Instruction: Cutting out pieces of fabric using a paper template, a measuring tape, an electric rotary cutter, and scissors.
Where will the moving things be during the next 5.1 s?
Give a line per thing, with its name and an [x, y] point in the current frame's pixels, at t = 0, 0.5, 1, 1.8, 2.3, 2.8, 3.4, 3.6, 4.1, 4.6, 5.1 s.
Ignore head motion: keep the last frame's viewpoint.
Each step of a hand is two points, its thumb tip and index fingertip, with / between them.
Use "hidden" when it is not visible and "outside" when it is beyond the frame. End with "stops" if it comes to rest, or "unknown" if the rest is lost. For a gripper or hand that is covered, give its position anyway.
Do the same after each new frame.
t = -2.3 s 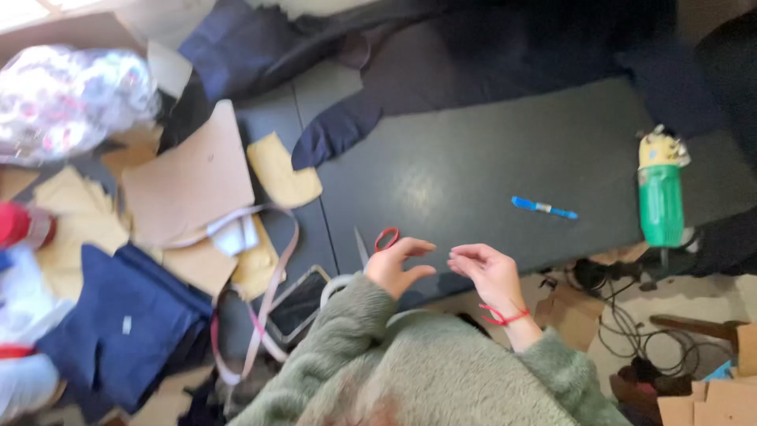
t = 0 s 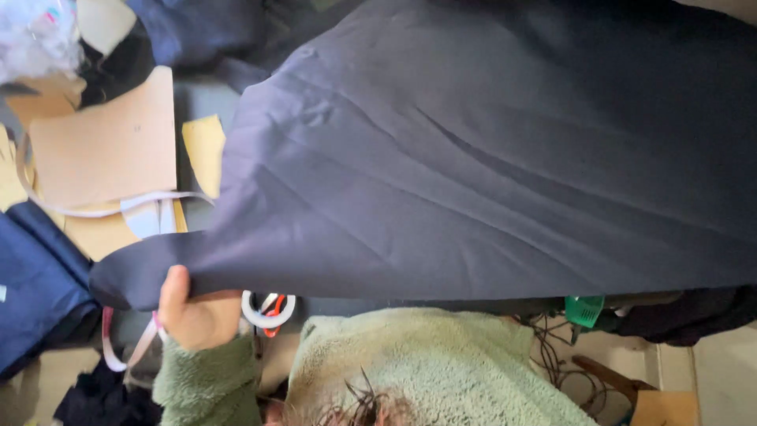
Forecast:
large dark navy fabric: [485, 160] [484, 194] [461, 150] [451, 181] [429, 172] [451, 205] [337, 239] [385, 231] stops
large brown paper template: [106, 148] [106, 148] [106, 148] [106, 148] [106, 148] [106, 148] [106, 148] [106, 148] [349, 192] [364, 233] [442, 246]
green electric rotary cutter: [583, 310] [583, 310] [583, 310] [625, 305] [647, 328] stops
left hand: [179, 269]/[183, 232] [250, 284]/[246, 290] [219, 134]/[246, 126] [250, 236]/[246, 240] [222, 224]/[212, 222] [257, 280]/[248, 275] [335, 270]/[300, 234] [180, 262]/[158, 251] [235, 301]/[222, 287] [413, 347]/[367, 262] [300, 282]/[289, 257]

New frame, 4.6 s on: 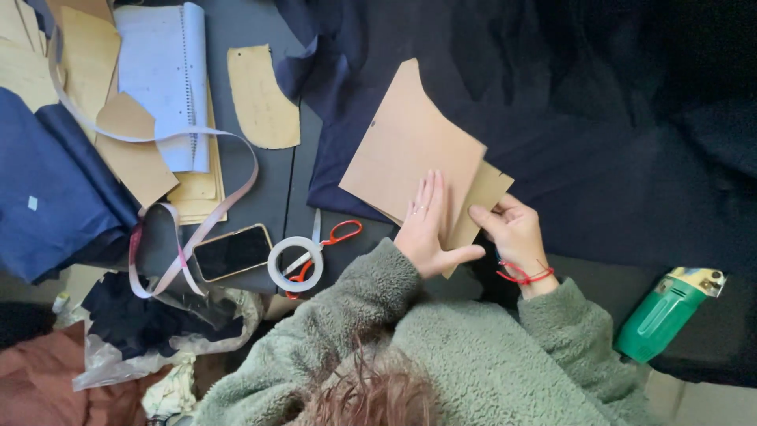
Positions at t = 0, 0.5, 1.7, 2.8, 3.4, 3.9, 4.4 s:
large dark navy fabric: [556, 118] [556, 118] [556, 118] [556, 118] [556, 118] outside outside
large brown paper template: [416, 160] [485, 187] [449, 141] [506, 180] [516, 121] stops
left hand: [483, 255]/[441, 172] [349, 196]/[340, 169] [404, 181]/[409, 172] [359, 206]/[351, 204] [337, 59]/[326, 6] [316, 29]/[307, 26] [333, 39]/[329, 10]
right hand: [472, 209]/[478, 193] [621, 203]/[626, 192] [618, 214]/[575, 241] [618, 242]/[642, 234] [700, 114]/[702, 83] outside outside

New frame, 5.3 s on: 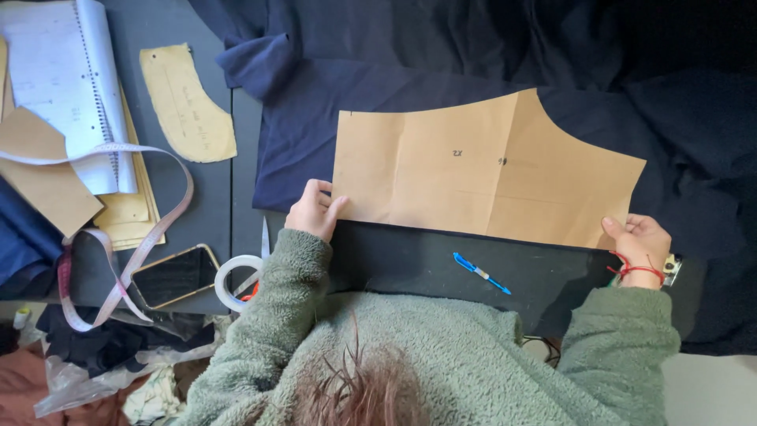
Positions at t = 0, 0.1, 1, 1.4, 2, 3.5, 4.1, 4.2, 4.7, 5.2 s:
large brown paper template: [485, 172] [484, 176] [431, 179] [431, 179] [431, 179] [431, 179] [431, 179] [431, 179] [431, 179] [472, 167]
white and pink measuring tape: [177, 213] [177, 213] [177, 213] [165, 246] [216, 176] [94, 125] [85, 119] [88, 118] [99, 125] [165, 116]
left hand: [342, 203]/[328, 194] [341, 204]/[324, 181] [297, 221]/[252, 191] [207, 203]/[194, 203] [241, 279]/[240, 277] [267, 141]/[262, 144] [254, 132]/[246, 137] [254, 132]/[243, 133] [306, 172]/[292, 155] [477, 215]/[480, 177]
right hand: [611, 223]/[621, 219] [612, 222]/[627, 217] [594, 188]/[600, 187] [449, 196]/[449, 182] [283, 203]/[263, 207] [341, 151]/[341, 140] [328, 149]/[327, 146] [329, 149]/[328, 146] [350, 152]/[351, 140] [536, 232]/[548, 216]

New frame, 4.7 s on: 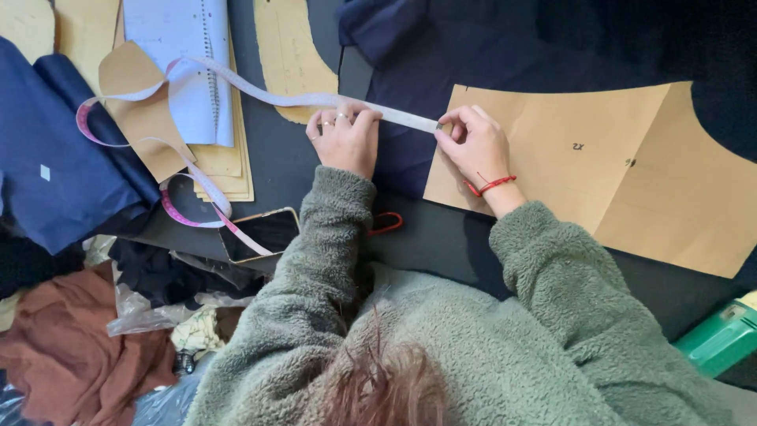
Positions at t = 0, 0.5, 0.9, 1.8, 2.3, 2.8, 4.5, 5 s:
large brown paper template: [603, 168] [595, 155] [586, 153] [610, 160] [601, 165] [579, 161] stops
left hand: [401, 144]/[388, 124] [578, 206]/[589, 165] [588, 216]/[632, 172] [590, 151]/[611, 94] [567, 227]/[591, 188] [463, 200]/[494, 173] [659, 251]/[720, 206] [667, 251]/[723, 205]
right hand: [454, 126]/[458, 114] [643, 230]/[659, 214] [685, 241]/[692, 235] [702, 236]/[713, 232] [695, 245]/[707, 241] [693, 239]/[701, 235] unknown

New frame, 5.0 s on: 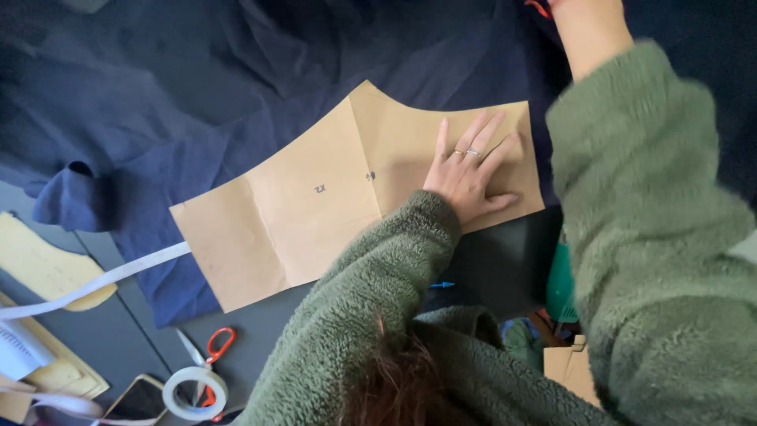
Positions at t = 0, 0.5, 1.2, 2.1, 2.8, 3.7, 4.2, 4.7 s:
left hand: [511, 196]/[515, 132] [515, 183]/[503, 107] [497, 163]/[489, 103] [423, 188]/[363, 111] [416, 187]/[356, 107] [315, 247]/[281, 227] [327, 260]/[254, 224] [312, 263]/[236, 246]

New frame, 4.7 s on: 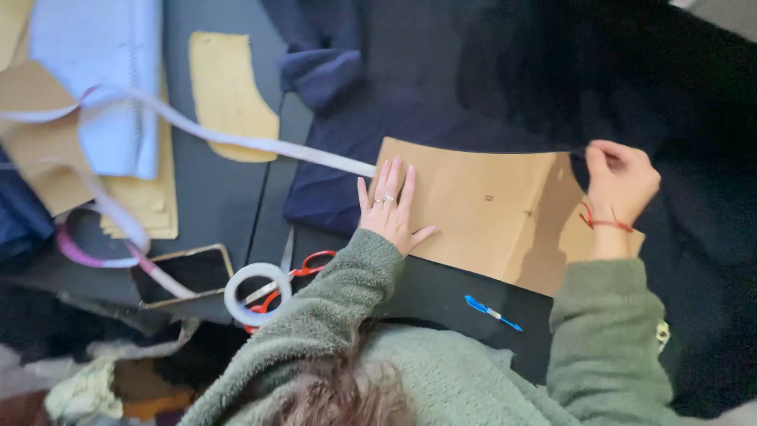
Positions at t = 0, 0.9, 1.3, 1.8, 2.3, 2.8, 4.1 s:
large brown paper template: [509, 213] [509, 213] [509, 213] [509, 213] [509, 213] [509, 213] [441, 184]
white and pink measuring tape: [160, 109] [218, 113] [223, 114] [235, 118] [230, 121] [194, 172] [189, 165]
left hand: [436, 226]/[406, 165] [396, 211]/[366, 156] [401, 213]/[372, 156] [403, 208]/[371, 156] [401, 209]/[369, 157] [353, 182]/[329, 157] [361, 184]/[363, 177]
right hand: [588, 149]/[591, 144] [399, 184]/[387, 169] [364, 142]/[354, 140] [343, 138]/[337, 133] [336, 135]/[332, 134] [449, 120]/[452, 110] [367, 157]/[364, 150]

